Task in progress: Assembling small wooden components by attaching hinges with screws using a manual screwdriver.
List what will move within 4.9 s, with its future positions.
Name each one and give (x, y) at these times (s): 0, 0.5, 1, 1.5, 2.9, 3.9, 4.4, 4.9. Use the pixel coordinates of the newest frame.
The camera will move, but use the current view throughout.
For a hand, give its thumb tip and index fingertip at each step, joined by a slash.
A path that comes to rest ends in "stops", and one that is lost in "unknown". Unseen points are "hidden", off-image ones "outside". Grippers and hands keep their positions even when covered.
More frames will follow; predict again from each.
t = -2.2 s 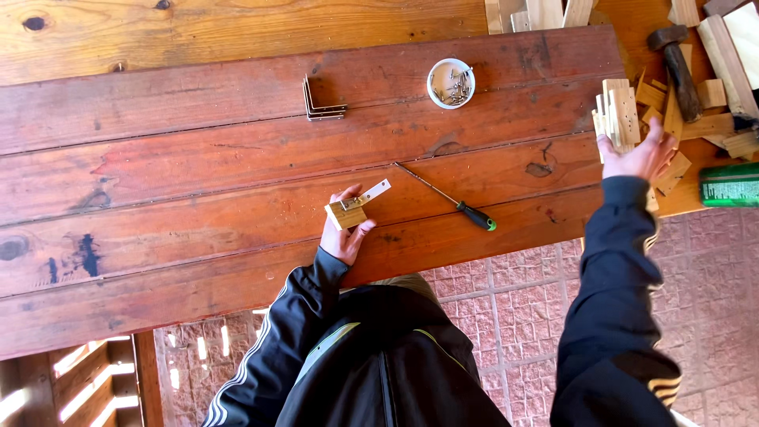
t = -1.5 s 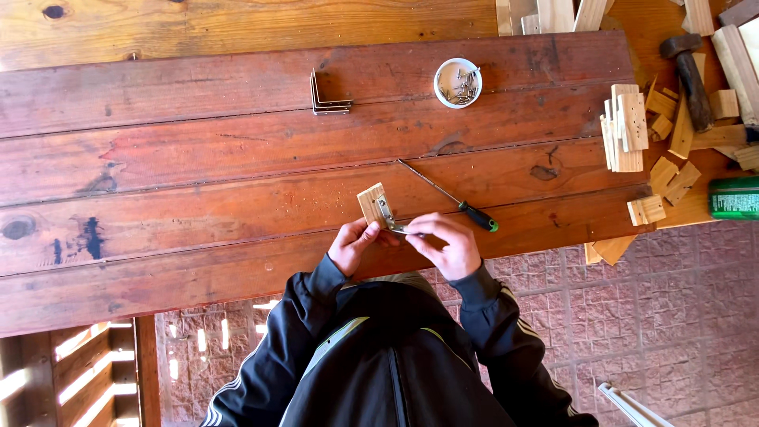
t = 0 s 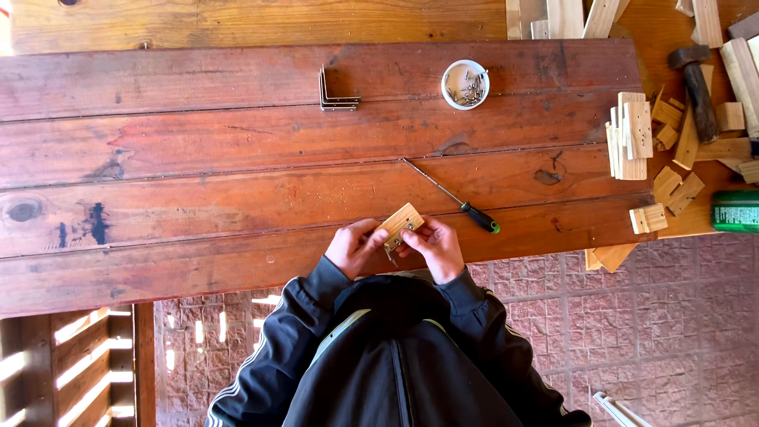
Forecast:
small wooden block with metal bracket: (401, 225) (392, 225) (378, 217) (378, 223) (389, 224) (388, 228) (389, 226) (387, 216)
left hand: (385, 232)/(386, 236) (388, 255)/(379, 212) (365, 233)/(367, 208) (355, 227)/(367, 214) (382, 240)/(376, 226) (384, 242)/(382, 231) (387, 239)/(380, 233) (382, 227)/(377, 221)
right hand: (402, 234)/(404, 223) (395, 231)/(403, 213) (396, 228)/(400, 201) (389, 235)/(402, 207) (399, 240)/(400, 229) (398, 239)/(404, 236) (403, 234)/(404, 227) (472, 226)/(481, 211)

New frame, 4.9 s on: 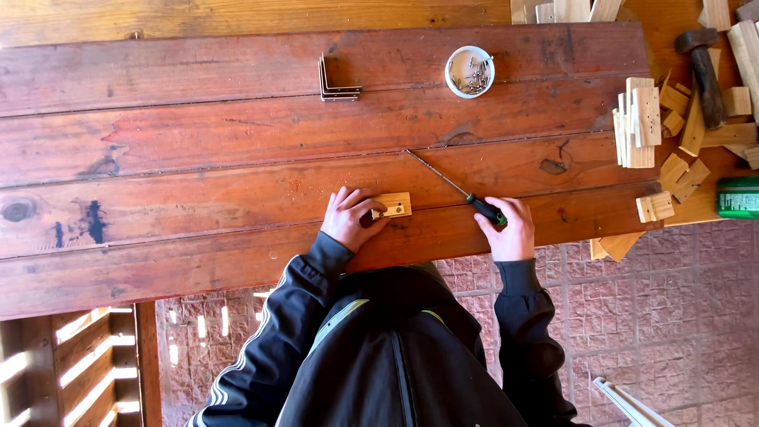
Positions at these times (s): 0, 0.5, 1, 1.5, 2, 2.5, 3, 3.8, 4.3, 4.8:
green and black screwdriver: (466, 196) (501, 209) (462, 217) (456, 221) (444, 223) (413, 215) (421, 222) (426, 226) stops
right hand: (478, 215)/(487, 199) (538, 212)/(563, 197) (487, 225)/(502, 211) (487, 233)/(494, 225) (467, 238)/(468, 226) (415, 224)/(441, 199) (421, 231)/(460, 220) (438, 242)/(458, 219) (437, 255)/(470, 236) (449, 246)/(468, 230)

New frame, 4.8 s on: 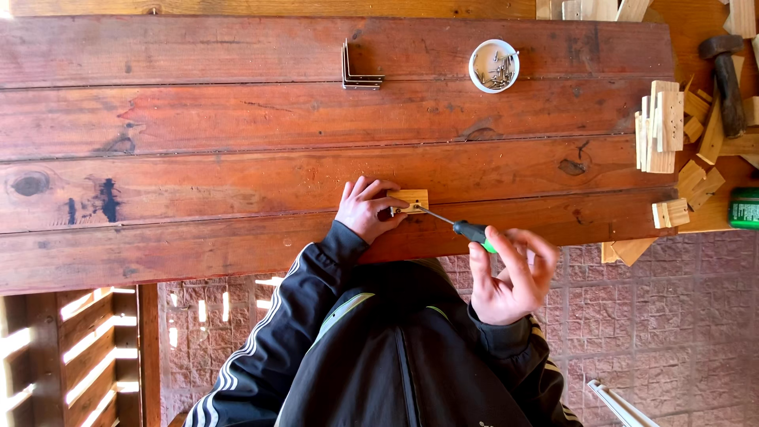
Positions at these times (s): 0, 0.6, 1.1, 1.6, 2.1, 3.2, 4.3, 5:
green and black screwdriver: (455, 225) (453, 223) (454, 226) (456, 210) (445, 206) (473, 207) (460, 196) (439, 201)
small metal screw: hidden hidden hidden hidden (416, 205) (416, 204) (417, 204) (433, 192)
right hand: (473, 243)/(494, 229) (471, 245)/(470, 212) (462, 234)/(486, 194) (479, 216)/(521, 206) (478, 215)/(495, 192) (494, 202)/(516, 175) (445, 211)/(454, 199) (437, 196)/(435, 189)

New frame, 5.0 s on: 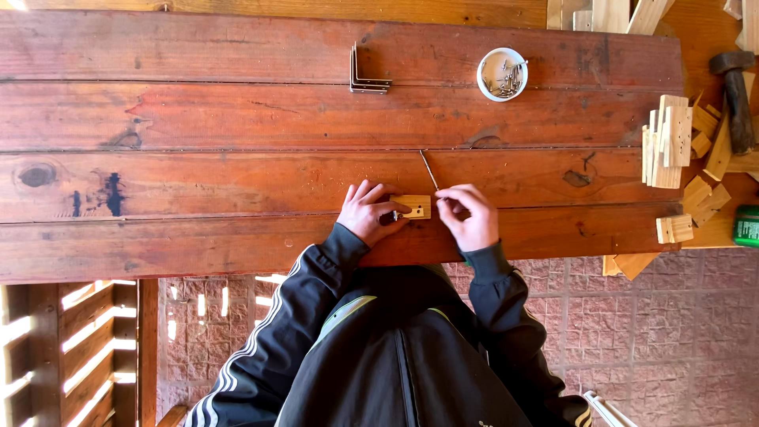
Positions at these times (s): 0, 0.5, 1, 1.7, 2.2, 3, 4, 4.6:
green and black screwdriver: (441, 196) (441, 196) (441, 196) (503, 227) (440, 260) (394, 247) (386, 244) (399, 253)
right hand: (440, 202)/(438, 195) (516, 86)/(533, 68) (476, 229)/(487, 218) (534, 237)/(549, 225) (476, 263)/(491, 246) (422, 248)/(425, 234) (404, 261)/(430, 233) (438, 274)/(458, 246)

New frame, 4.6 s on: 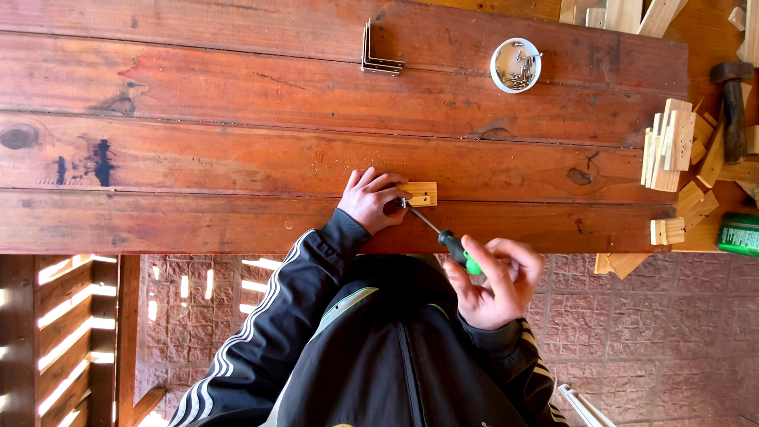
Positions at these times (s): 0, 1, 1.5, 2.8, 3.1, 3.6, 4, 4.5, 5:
right hand: (450, 264)/(471, 237) (447, 279)/(444, 264) (453, 280)/(442, 254) (444, 254)/(451, 246) (435, 265)/(443, 241) (464, 255)/(471, 240) (447, 251)/(471, 237) (442, 267)/(454, 239) (456, 263)/(463, 239)

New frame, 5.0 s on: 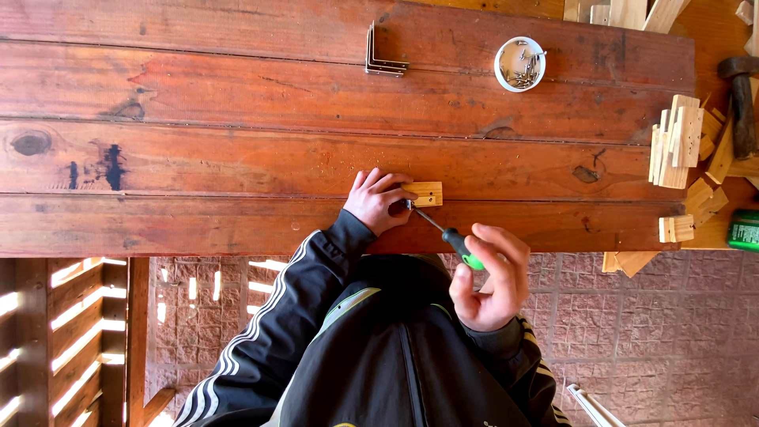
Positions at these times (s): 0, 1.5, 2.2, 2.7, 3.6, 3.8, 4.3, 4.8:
green and black screwdriver: (446, 232) (469, 239) (465, 233) (469, 219) (471, 212) (485, 212) (503, 192) (486, 178)
right hand: (462, 262)/(469, 238) (461, 262)/(471, 265) (466, 255)/(480, 256) (466, 241)/(471, 240) (471, 245)/(458, 227) (481, 230)/(489, 218) (501, 205)/(521, 211) (426, 208)/(427, 203)

